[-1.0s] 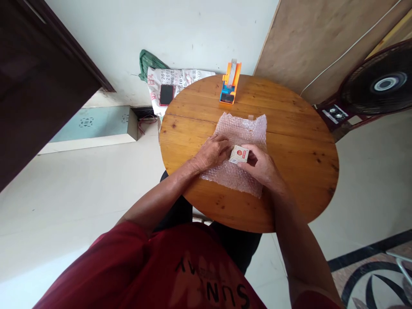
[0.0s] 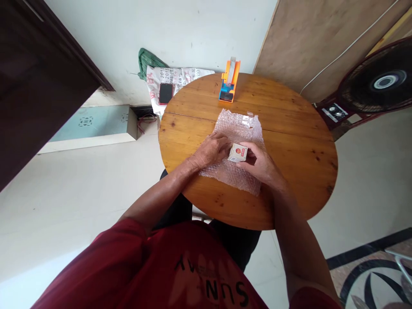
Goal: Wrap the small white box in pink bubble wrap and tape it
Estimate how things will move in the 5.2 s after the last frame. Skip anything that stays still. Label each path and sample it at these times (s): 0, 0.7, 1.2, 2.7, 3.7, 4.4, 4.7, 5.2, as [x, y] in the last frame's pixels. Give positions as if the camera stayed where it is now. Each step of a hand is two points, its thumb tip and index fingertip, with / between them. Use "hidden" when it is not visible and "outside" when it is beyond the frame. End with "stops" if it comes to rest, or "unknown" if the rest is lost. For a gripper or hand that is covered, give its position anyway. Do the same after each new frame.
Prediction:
pink bubble wrap sheet: [234, 153] [237, 153] [243, 142] [239, 145] [239, 144] [239, 144] stops
left hand: [225, 148]/[231, 147] [222, 177]/[222, 179] [236, 149]/[235, 150] [237, 152]/[233, 154] [236, 153]/[238, 148] stops
right hand: [238, 163]/[238, 144] [250, 149]/[243, 144] [268, 140]/[250, 135] [247, 157]/[251, 161] [248, 155]/[246, 151] [248, 152]/[246, 152] [249, 151]/[246, 150] [239, 157]/[235, 158]

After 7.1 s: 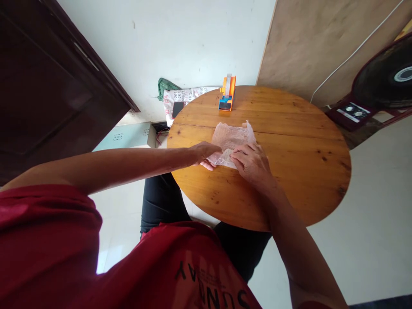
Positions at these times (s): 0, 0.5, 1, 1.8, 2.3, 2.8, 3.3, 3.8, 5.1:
pink bubble wrap sheet: [230, 146] [231, 146] [234, 144] [236, 144] [239, 143] [244, 146] [243, 146] [243, 147] [242, 150]
left hand: [223, 154]/[222, 157] [226, 160]/[223, 157] [224, 157]/[223, 154] [228, 156]/[232, 158] [229, 157]/[231, 162] [232, 159]/[234, 162] [231, 163]/[237, 161] [234, 163]/[237, 161] [235, 165]/[241, 161]
right hand: [232, 156]/[232, 161] [232, 156]/[232, 161] [232, 156]/[232, 162] [233, 157]/[231, 161] [237, 158]/[239, 155] [247, 155]/[246, 154] [247, 156]/[246, 157] [247, 157]/[248, 156] [258, 172]/[266, 169]

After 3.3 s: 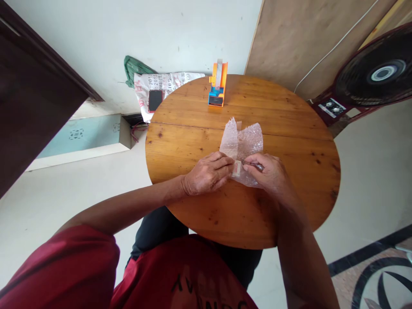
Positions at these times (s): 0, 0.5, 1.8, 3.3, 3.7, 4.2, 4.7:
pink bubble wrap sheet: [242, 154] [243, 155] [241, 158] [235, 152] [233, 151] stops
right hand: [246, 165]/[245, 165] [246, 165]/[246, 163] [261, 185]/[267, 179] [249, 163]/[254, 164] [242, 159]/[253, 142] [238, 159]/[246, 144] [237, 159]/[242, 146]

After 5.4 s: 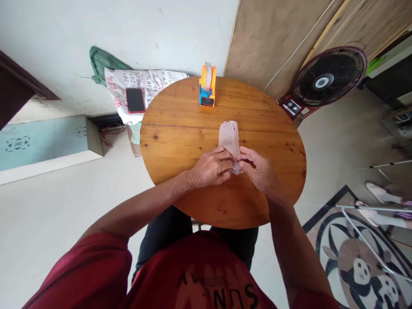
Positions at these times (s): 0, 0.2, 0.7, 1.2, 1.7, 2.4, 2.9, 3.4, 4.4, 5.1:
left hand: [230, 169]/[236, 169] [229, 169]/[235, 170] [230, 164]/[232, 163] [233, 162]/[225, 161] [232, 164]/[230, 152] [233, 164]/[230, 152] [235, 162]/[235, 156] [235, 163]/[233, 158] stops
right hand: [240, 162]/[236, 149] [240, 163]/[236, 149] [234, 166]/[233, 145] [233, 169]/[233, 144] [243, 140]/[239, 142] [240, 147]/[234, 149] [237, 147]/[232, 147] [235, 133]/[238, 128] [231, 130]/[234, 133] [231, 130]/[231, 129]

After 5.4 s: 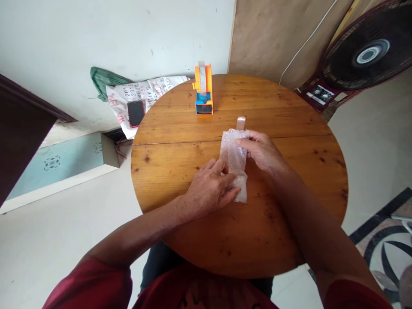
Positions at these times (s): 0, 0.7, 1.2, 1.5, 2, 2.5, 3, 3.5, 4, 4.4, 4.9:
small white box with red logo: [236, 190] [234, 187] [233, 186] [233, 188] [232, 192] [231, 197] [230, 201] [229, 203] [235, 200] [230, 184] [232, 181]
pink bubble wrap sheet: [234, 166] [237, 169] [237, 176] [235, 187] [238, 193] [236, 199] [232, 198] [230, 199] [237, 198] [232, 175] [233, 173]
left hand: [239, 187]/[235, 180] [233, 184]/[225, 173] [235, 182]/[228, 168] [232, 183]/[228, 174] [230, 183]/[232, 175] [229, 194]/[233, 185] [223, 200]/[232, 183] [224, 204]/[235, 185] [235, 201]/[233, 184] [234, 171]/[229, 175] [235, 162]/[221, 152]
right hand: [235, 142]/[236, 141] [244, 158]/[243, 155] [246, 176]/[247, 174] [247, 193]/[242, 189] [243, 204]/[239, 202] [241, 206]/[238, 207] [237, 210]/[233, 210] [239, 212]/[226, 205] [241, 210]/[234, 192] [233, 188]/[230, 159] [236, 181]/[234, 153]

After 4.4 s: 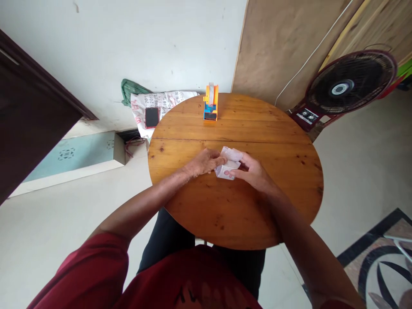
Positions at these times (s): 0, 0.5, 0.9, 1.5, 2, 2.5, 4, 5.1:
left hand: [230, 161]/[226, 165] [231, 153]/[221, 147] [232, 153]/[224, 154] [228, 155]/[224, 147] [228, 158]/[226, 156] [235, 169]/[230, 157] [230, 165]/[232, 164] [231, 161]/[233, 163]
right hand: [229, 172]/[228, 152] [232, 168]/[231, 149] [231, 168]/[230, 149] [231, 168]/[229, 150] [231, 167]/[231, 151] [233, 166]/[234, 151] [236, 169]/[228, 166] [232, 174]/[232, 158]

